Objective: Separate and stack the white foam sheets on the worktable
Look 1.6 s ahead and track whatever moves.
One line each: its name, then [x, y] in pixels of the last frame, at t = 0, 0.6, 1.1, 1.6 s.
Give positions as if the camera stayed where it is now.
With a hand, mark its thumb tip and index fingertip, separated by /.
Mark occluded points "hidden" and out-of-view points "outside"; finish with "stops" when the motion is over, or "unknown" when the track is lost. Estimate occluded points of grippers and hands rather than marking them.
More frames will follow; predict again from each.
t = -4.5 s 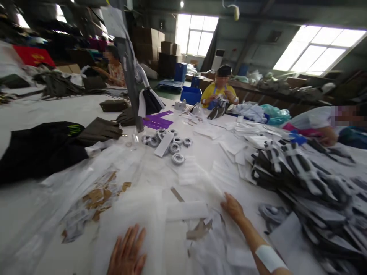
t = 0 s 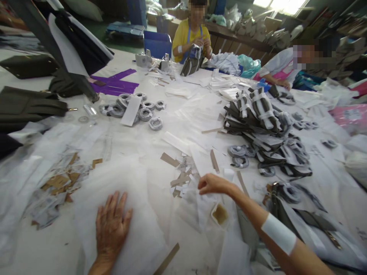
small white foam sheet: [234, 256] [234, 256] [228, 254] [188, 212]
right hand: [200, 193]/[197, 187] [214, 204]/[213, 205] [228, 257]/[231, 249] [194, 229]/[189, 212]

